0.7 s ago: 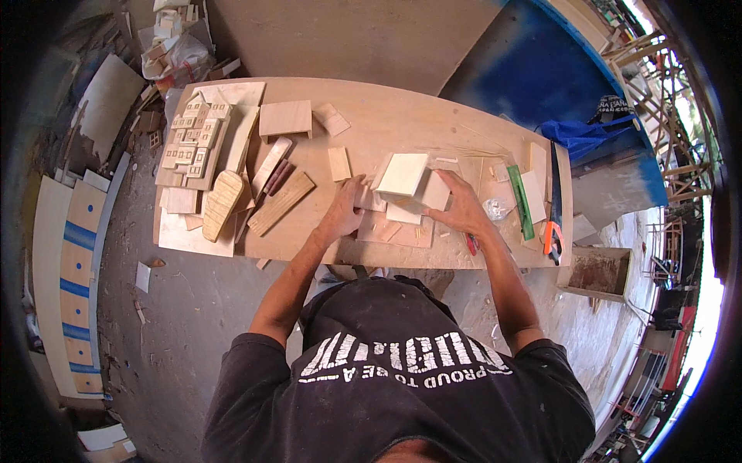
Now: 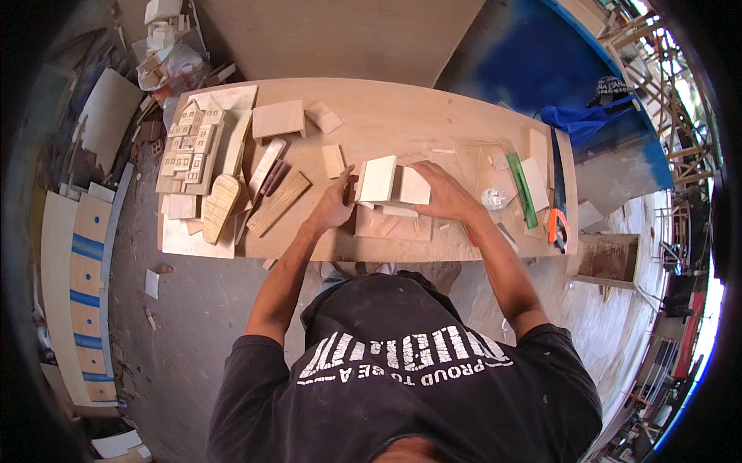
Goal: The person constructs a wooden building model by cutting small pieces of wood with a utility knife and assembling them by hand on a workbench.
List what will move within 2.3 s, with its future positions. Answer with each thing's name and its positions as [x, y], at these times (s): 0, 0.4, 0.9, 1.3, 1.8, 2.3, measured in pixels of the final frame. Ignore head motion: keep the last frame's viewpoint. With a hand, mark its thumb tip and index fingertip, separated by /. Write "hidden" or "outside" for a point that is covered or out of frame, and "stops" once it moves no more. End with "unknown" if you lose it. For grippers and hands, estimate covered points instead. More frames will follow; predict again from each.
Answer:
left hand: [352, 202]/[352, 166] [351, 204]/[352, 165] [355, 196]/[352, 166] [351, 203]/[351, 164] [313, 249]/[307, 241] [340, 283]/[334, 275]
right hand: [417, 207]/[411, 165] [415, 207]/[410, 167] [420, 208]/[414, 167] [421, 212]/[416, 163] [449, 215]/[449, 210] [413, 231]/[410, 223]

